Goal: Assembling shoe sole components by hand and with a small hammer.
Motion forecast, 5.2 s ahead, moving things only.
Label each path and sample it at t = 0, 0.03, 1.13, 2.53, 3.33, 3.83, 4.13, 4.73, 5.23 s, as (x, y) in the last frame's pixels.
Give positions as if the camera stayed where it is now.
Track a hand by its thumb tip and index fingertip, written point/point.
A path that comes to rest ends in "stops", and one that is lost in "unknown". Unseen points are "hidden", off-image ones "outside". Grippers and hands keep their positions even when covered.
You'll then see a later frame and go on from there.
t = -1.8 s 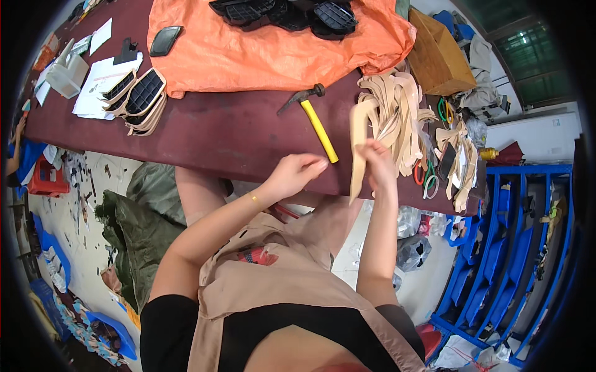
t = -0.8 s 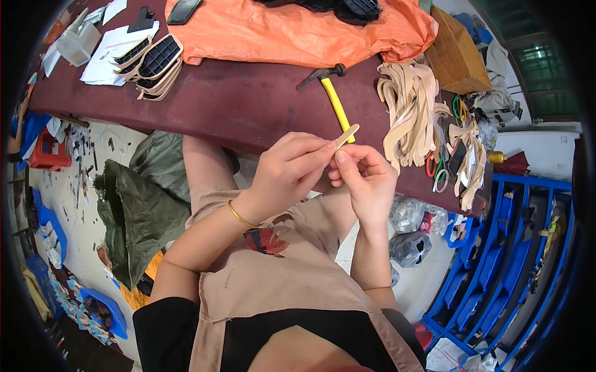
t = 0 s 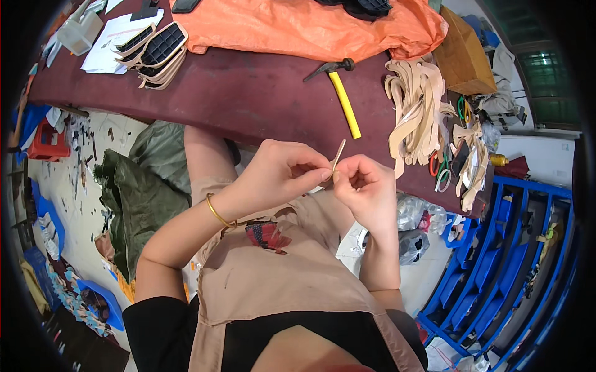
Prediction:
beige curved strip: (335, 162) (335, 162) (334, 162) (326, 163) (329, 161) (331, 156) (289, 108) (240, 88) (308, 106)
beige curved strip: (336, 162) (336, 162) (335, 162) (327, 163) (331, 161) (333, 156) (351, 117) (383, 124) (383, 124)
left hand: (323, 173)/(327, 166) (321, 175)/(326, 168) (319, 177)/(325, 171) (316, 174)/(319, 170) (319, 171)/(320, 172) (323, 166)/(322, 162) (216, 97)/(223, 98) (223, 58)/(226, 62) (209, 37)/(209, 43)
right hand: (338, 174)/(340, 175) (336, 178)/(339, 177) (334, 180)/(336, 179) (325, 176)/(326, 176) (330, 172)/(329, 172) (331, 165)/(331, 161) (410, 127)/(409, 128) (243, 93)/(240, 64) (393, 73)/(383, 60)

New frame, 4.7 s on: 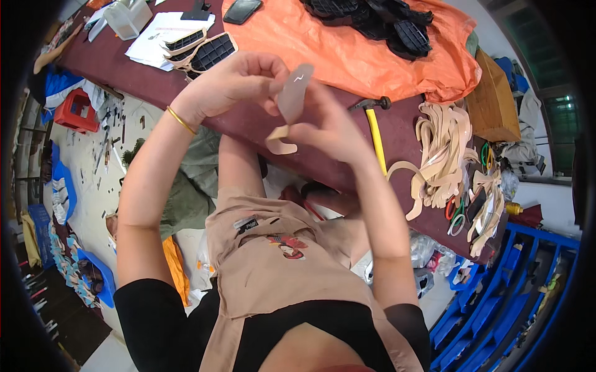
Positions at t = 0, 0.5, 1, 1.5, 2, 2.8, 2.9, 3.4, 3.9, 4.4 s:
black gridded sole piece: (241, 10) (241, 10) outside (302, 176) (293, 232) (285, 243) (285, 243) (284, 243) (282, 242) (279, 219)
beige curved strip: (290, 116) (347, 142) (384, 170) (343, 188) (321, 222) (293, 222) (293, 221) (297, 218) (288, 213) (294, 198)
left hand: (278, 86)/(281, 90) (262, 55)/(260, 59) outside (306, 144)/(321, 142) (300, 219)/(299, 198) (286, 220)/(284, 210) (287, 220)/(285, 211) (291, 220)/(287, 210) (294, 227)/(299, 206) (281, 189)/(279, 186)
right hand: (291, 120)/(291, 91) (427, 123)/(421, 111) (401, 171)/(416, 166) (348, 166)/(341, 158) (321, 208)/(316, 206) (305, 219)/(300, 221) (306, 218)/(300, 221) (304, 215)/(299, 215) (295, 221)/(296, 213) (307, 202)/(307, 200)

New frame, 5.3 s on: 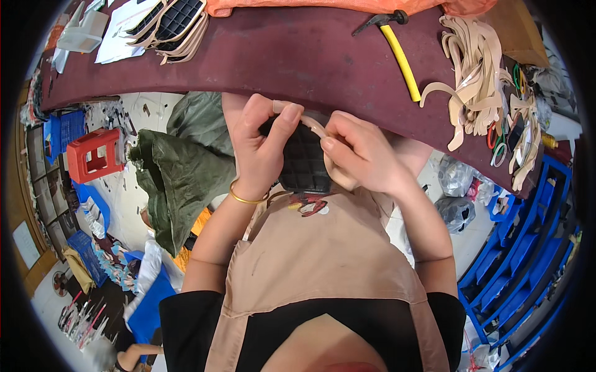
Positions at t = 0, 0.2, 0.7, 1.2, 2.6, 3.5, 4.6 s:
black gridded sole piece: (304, 158) (310, 165) (294, 103) (315, 66) (330, 64) (298, 96) (289, 107)
beige curved strip: (313, 125) (318, 116) (322, 83) (333, 56) (345, 55) (345, 64) (305, 67)
left hand: (294, 110)/(295, 110) (306, 110)/(319, 117) (243, 71)/(253, 48) (306, 48)/(313, 34) (336, 51)/(336, 41) (318, 88)/(293, 72) (289, 79)/(277, 88)
right hand: (326, 140)/(335, 144) (323, 125)/(342, 139) (329, 115)/(337, 114) (341, 66)/(339, 52) (350, 55)/(354, 73) (428, 81)/(427, 81) (370, 94)/(371, 93)

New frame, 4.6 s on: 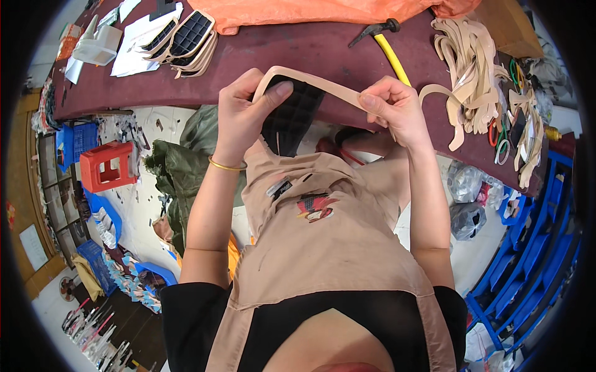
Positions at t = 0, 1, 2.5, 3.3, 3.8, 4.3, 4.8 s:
black gridded sole piece: (290, 113) (297, 109) (286, 99) (281, 94) (283, 107) (308, 122) (321, 109)
beige curved strip: (303, 77) (296, 64) (270, 56) (258, 43) (263, 46) (300, 76) (312, 57)
left hand: (288, 89)/(279, 97) (277, 74)/(288, 78) (251, 72)/(301, 58) (267, 91)/(293, 36) (247, 103)/(311, 39) (294, 143)/(343, 64) (313, 92)/(338, 56)
right hand: (363, 98)/(364, 98) (333, 101)/(331, 105) (342, 130)/(331, 133) (343, 133)/(333, 143) (368, 108)/(333, 136) (331, 137)/(334, 161) (353, 105)/(326, 116)

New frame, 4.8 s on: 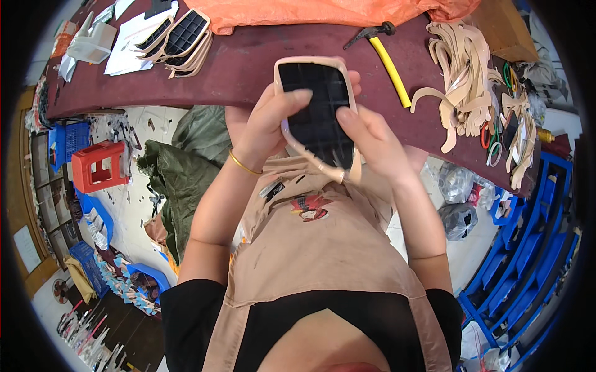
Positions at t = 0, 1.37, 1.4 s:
black gridded sole piece: (318, 112) (337, 108) (339, 105)
beige curved strip: (310, 60) (349, 68) (347, 65)
left hand: (311, 95)/(336, 60) (324, 70)/(327, 74) (327, 67)/(326, 72)
right hand: (349, 108)/(322, 118) (353, 80)/(339, 73) (360, 74)/(343, 66)

